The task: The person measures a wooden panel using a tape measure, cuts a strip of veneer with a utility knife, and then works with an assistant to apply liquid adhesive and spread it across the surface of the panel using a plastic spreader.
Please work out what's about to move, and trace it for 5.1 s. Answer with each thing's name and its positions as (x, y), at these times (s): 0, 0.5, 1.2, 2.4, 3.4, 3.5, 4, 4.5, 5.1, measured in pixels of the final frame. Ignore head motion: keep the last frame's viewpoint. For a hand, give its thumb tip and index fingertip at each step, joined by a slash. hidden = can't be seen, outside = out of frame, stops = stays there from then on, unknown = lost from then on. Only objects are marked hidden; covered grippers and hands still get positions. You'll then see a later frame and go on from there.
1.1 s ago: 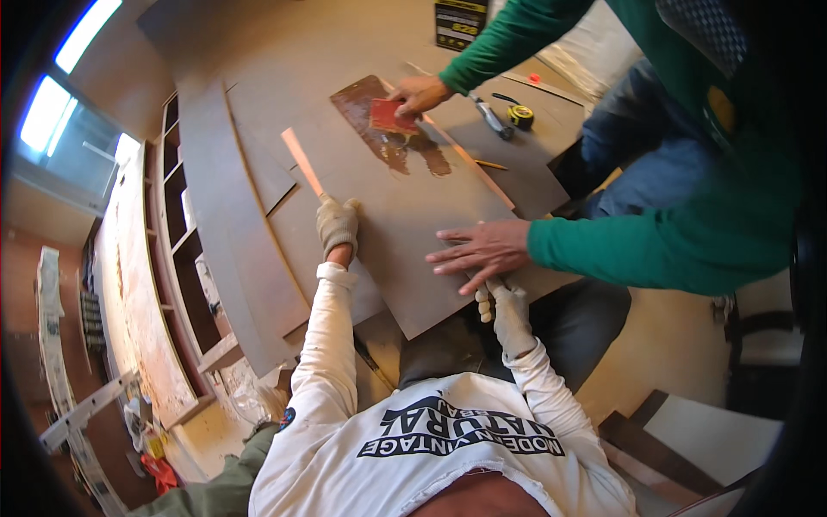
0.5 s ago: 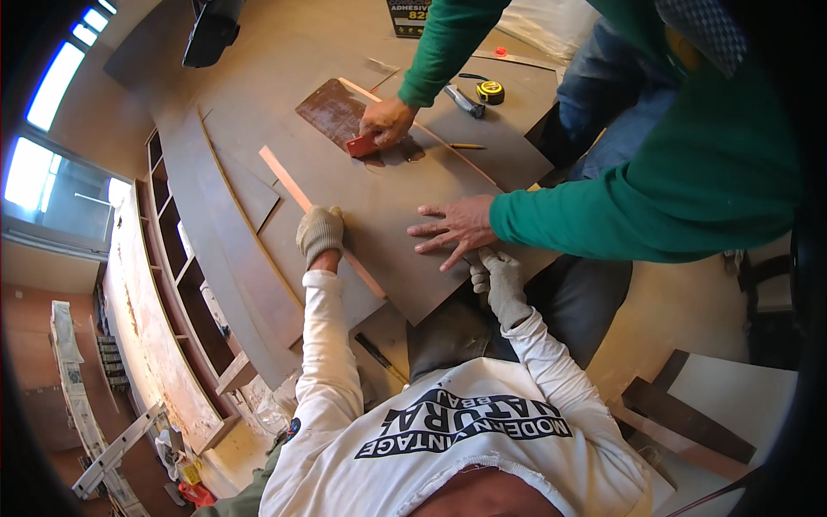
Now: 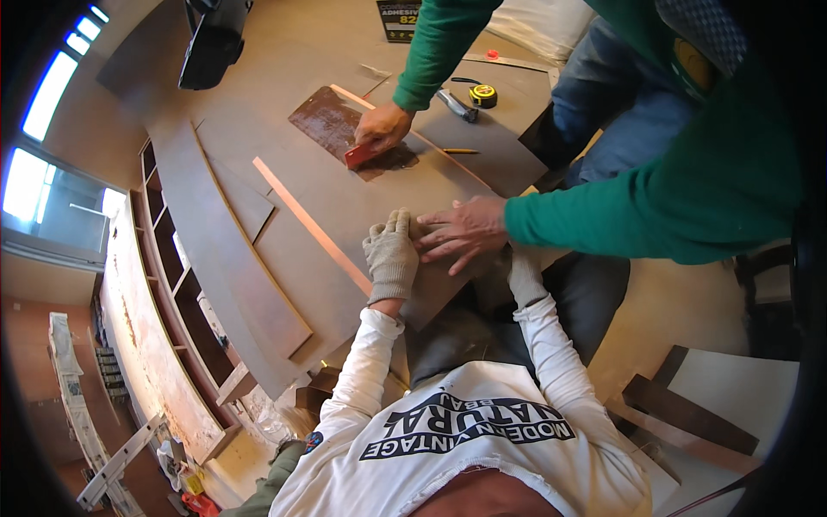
grey laminate sheet: (375, 211) (383, 227) stops
left hand: (406, 237)/(404, 212) (345, 254)/(326, 239) (361, 262)/(344, 246) (376, 262)/(350, 247) unknown
right hand: (510, 232)/(503, 234) (509, 229)/(498, 232) (493, 241)/(486, 246) (450, 276)/(447, 291) (446, 351)/(448, 358) stops

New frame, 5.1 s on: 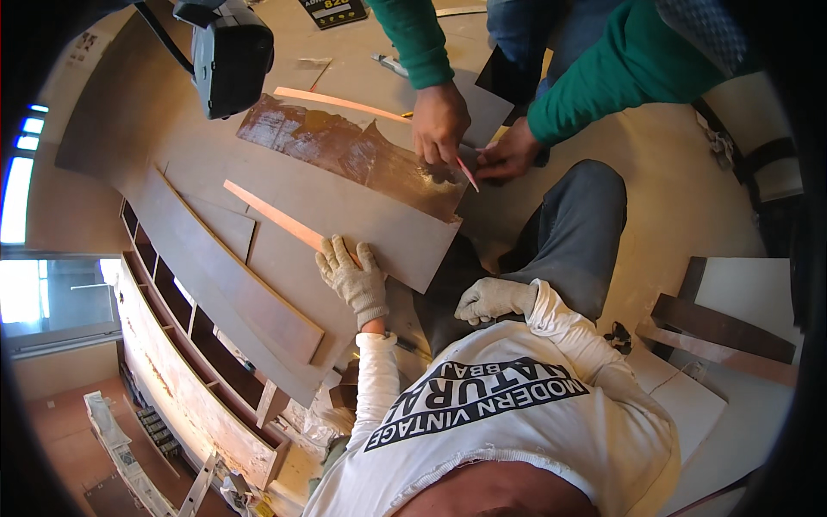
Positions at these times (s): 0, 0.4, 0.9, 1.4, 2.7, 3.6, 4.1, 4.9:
right hand: (461, 316)/(466, 322) (461, 316)/(465, 321) (460, 316)/(464, 319) (465, 313)/(463, 315) (489, 344)/(478, 330) (479, 290)/(470, 280) (530, 239)/(528, 230) (529, 215)/(521, 206)

